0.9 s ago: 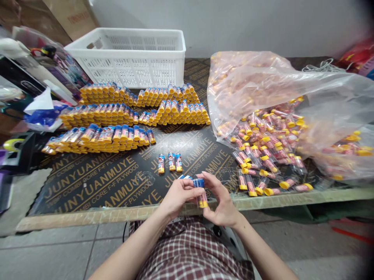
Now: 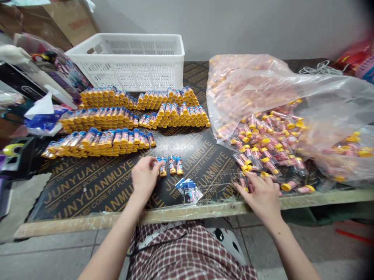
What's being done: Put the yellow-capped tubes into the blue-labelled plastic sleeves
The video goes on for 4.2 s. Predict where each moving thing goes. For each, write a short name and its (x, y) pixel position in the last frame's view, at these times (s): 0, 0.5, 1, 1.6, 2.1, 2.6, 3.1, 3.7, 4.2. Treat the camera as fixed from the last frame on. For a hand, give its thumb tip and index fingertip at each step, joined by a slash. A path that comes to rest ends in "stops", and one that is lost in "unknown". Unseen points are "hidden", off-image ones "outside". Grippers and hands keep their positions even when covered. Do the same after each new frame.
yellow-capped tube: (243, 182) (232, 180) (212, 181) (200, 183) (199, 198) (201, 199) (147, 168) stops
yellow-capped tube: hidden hidden hidden hidden hidden (240, 162) (241, 162) (236, 167) (215, 175)
blue-labelled plastic sleeve: hidden (185, 185) (184, 173) (185, 174) (196, 187) (199, 190) (147, 163) stops
blue-labelled plastic sleeve: hidden hidden hidden hidden hidden hidden hidden (190, 185) (190, 177)
left hand: (167, 164)/(162, 164) (184, 184)/(183, 187) (187, 175)/(179, 169) (182, 168)/(182, 173) (202, 189)/(201, 187) (206, 193)/(204, 190) (152, 160)/(144, 161) (186, 184)/(186, 189) (188, 176)/(180, 175)
right hand: (238, 182)/(242, 174) (232, 184)/(232, 173) (221, 192)/(218, 184) (212, 197)/(206, 186) (206, 206)/(201, 179) (205, 211)/(200, 180) (239, 165)/(242, 158) (235, 171)/(231, 161) (221, 186)/(217, 178)

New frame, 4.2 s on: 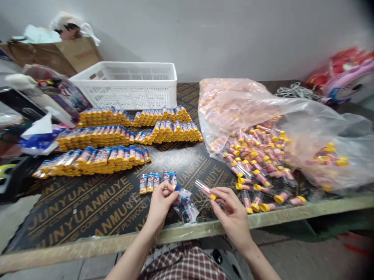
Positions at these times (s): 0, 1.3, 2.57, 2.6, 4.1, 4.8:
yellow-capped tube: (206, 190) (193, 197) (195, 213) (195, 213) (134, 187) (134, 187)
yellow-capped tube: hidden hidden hidden hidden (236, 180) (200, 193)
blue-labelled plastic sleeve: (183, 193) (177, 188) (192, 203) (192, 202) (135, 183) (135, 183)
blue-labelled plastic sleeve: hidden hidden hidden hidden (181, 202) (176, 184)
left hand: (181, 192)/(173, 192) (172, 181)/(172, 186) (199, 204)/(198, 204) (198, 204)/(198, 204) (180, 201)/(180, 204) (178, 186)/(174, 185)
right hand: (213, 201)/(209, 193) (204, 212)/(196, 200) (203, 225)/(197, 190) (203, 225)/(197, 190) (233, 181)/(232, 177) (210, 204)/(208, 194)

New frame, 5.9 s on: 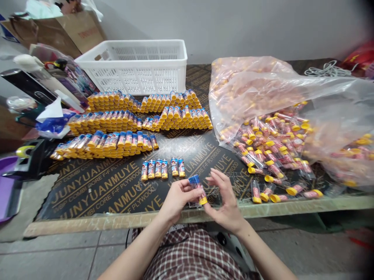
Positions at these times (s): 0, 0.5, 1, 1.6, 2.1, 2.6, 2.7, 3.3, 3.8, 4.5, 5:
yellow-capped tube: (200, 193) (203, 199) (160, 175) (132, 171) (136, 171) stops
yellow-capped tube: hidden hidden hidden (252, 191) (252, 189) (251, 188) (251, 188) (212, 179) (215, 179) (207, 180) (198, 189)
blue-labelled plastic sleeve: (196, 184) (201, 190) (160, 168) (135, 166) stops
blue-labelled plastic sleeve: hidden hidden hidden hidden hidden (187, 188) (186, 188) (190, 175) (188, 188) (186, 173) (192, 178)
left hand: (204, 190)/(202, 186) (207, 194)/(206, 198) (170, 172)/(168, 177) (141, 165)/(137, 174) (189, 187)/(186, 188) (185, 186)/(185, 188) (187, 185)/(185, 188) (190, 174)/(186, 176) (186, 190)/(188, 194) (181, 168)/(180, 172) (197, 178)/(194, 174)
right hand: (209, 200)/(210, 176) (210, 210)/(204, 178) (191, 183)/(190, 160) (177, 167)/(175, 161) (217, 167)/(216, 161) (251, 190)/(250, 180) (246, 187)/(244, 178) (219, 190)/(215, 179) (221, 189)/(217, 179) (215, 195)/(211, 182) (209, 197)/(204, 180)

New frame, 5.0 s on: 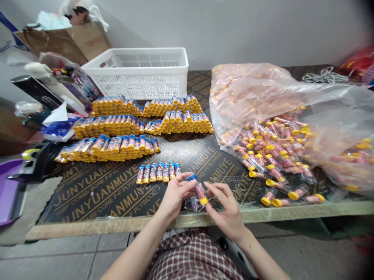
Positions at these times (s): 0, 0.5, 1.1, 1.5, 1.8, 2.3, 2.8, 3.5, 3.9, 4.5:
yellow-capped tube: (160, 173) (160, 173) (159, 172) (159, 172) (171, 166) (178, 144) stops
yellow-capped tube: (153, 173) (153, 173) (153, 172) (153, 171) (165, 166) (173, 143) stops
yellow-capped tube: (147, 175) (147, 175) (147, 172) (147, 170) (159, 165) (168, 143) (167, 146) stops
yellow-capped tube: (140, 176) (140, 176) (140, 176) (149, 168) (152, 164) (158, 154) (162, 147) stops
yellow-capped tube: (200, 192) (205, 202) (188, 172) (185, 170) (192, 161) (198, 142) stops
yellow-capped tube: hidden hidden hidden hidden hidden hidden (241, 148) (218, 177) (216, 183) (202, 182)
blue-labelled plastic sleeve: (160, 169) (160, 169) (159, 169) (159, 169) (171, 163) (179, 142) stops
blue-labelled plastic sleeve: (153, 170) (153, 170) (153, 169) (153, 168) (165, 163) (173, 141) stops
blue-labelled plastic sleeve: (147, 171) (147, 171) (147, 169) (147, 167) (159, 163) (168, 141) (167, 144) stops
blue-labelled plastic sleeve: (141, 172) (141, 172) (141, 172) (149, 165) (153, 162) (158, 152) (162, 145) stops
blue-labelled plastic sleeve: (194, 182) (203, 192) (188, 167) (185, 166) (192, 159) (197, 140) stops
blue-labelled plastic sleeve: hidden hidden hidden hidden hidden hidden (194, 192) (193, 180) (196, 174) (196, 175)
tube in blue-labelled sleeve: (166, 173) (166, 173) (166, 173) (165, 172) (177, 166) (184, 144) stops
tube in blue-labelled sleeve: (172, 171) (172, 171) (172, 171) (172, 171) (183, 165) (188, 144) stops
tube in blue-labelled sleeve: (178, 170) (178, 170) (178, 170) (178, 171) (188, 164) (193, 143) stops
left hand: (199, 182)/(196, 178) (208, 194)/(203, 195) (164, 169)/(164, 168) (159, 194)/(159, 171) (176, 190)/(173, 165) (181, 161)/(179, 143) (192, 191)/(189, 191) (192, 176)/(183, 174) (193, 170)/(190, 171) (191, 168)/(189, 171)
right hand: (211, 201)/(206, 184) (211, 214)/(206, 182) (193, 180)/(184, 157) (182, 180)/(175, 166) (191, 170)/(187, 163) (197, 151)/(191, 144) (241, 150)/(240, 145) (223, 184)/(220, 176) (223, 194)/(222, 186) (215, 197)/(208, 186)

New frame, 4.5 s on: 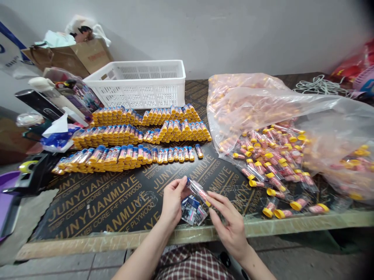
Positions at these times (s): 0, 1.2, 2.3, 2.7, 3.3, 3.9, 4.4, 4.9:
yellow-capped tube: (200, 193) (207, 152) (203, 151) stops
yellow-capped tube: hidden hidden (238, 151) (231, 166) (228, 176) (204, 185) (198, 179) (198, 179)
blue-labelled plastic sleeve: (194, 186) (207, 148) (203, 149) stops
blue-labelled plastic sleeve: hidden (193, 205) (195, 186) (189, 186) (180, 180) (186, 167) (187, 168) (196, 171)
left hand: (189, 179)/(188, 182) (192, 203)/(191, 200) (197, 184)/(187, 179) (188, 181)/(187, 184) (177, 172)/(170, 175) (183, 160)/(180, 165) (191, 167)/(187, 166) (200, 172)/(201, 177)
right hand: (214, 210)/(206, 198) (208, 157)/(202, 141) (233, 156)/(235, 151) (234, 169)/(228, 163) (231, 179)/(225, 174) (199, 185)/(212, 156) (195, 189)/(201, 159) (205, 188)/(200, 158)

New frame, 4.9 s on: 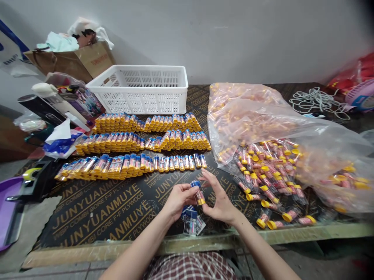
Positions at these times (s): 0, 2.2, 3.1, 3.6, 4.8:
yellow-capped tube: (199, 194) (209, 161) stops
yellow-capped tube: hidden (246, 167) (203, 186) (195, 192) (199, 199)
blue-labelled plastic sleeve: (197, 187) (208, 159) stops
blue-labelled plastic sleeve: hidden (184, 188) (184, 180) (184, 180) (196, 192)
left hand: (201, 188)/(201, 191) (179, 186)/(176, 189) (180, 174)/(179, 179) (190, 180)/(187, 178) (204, 199)/(202, 197)
right hand: (205, 202)/(202, 175) (245, 170)/(247, 167) (210, 197)/(207, 188) (205, 200)/(198, 187) (204, 212)/(201, 179)

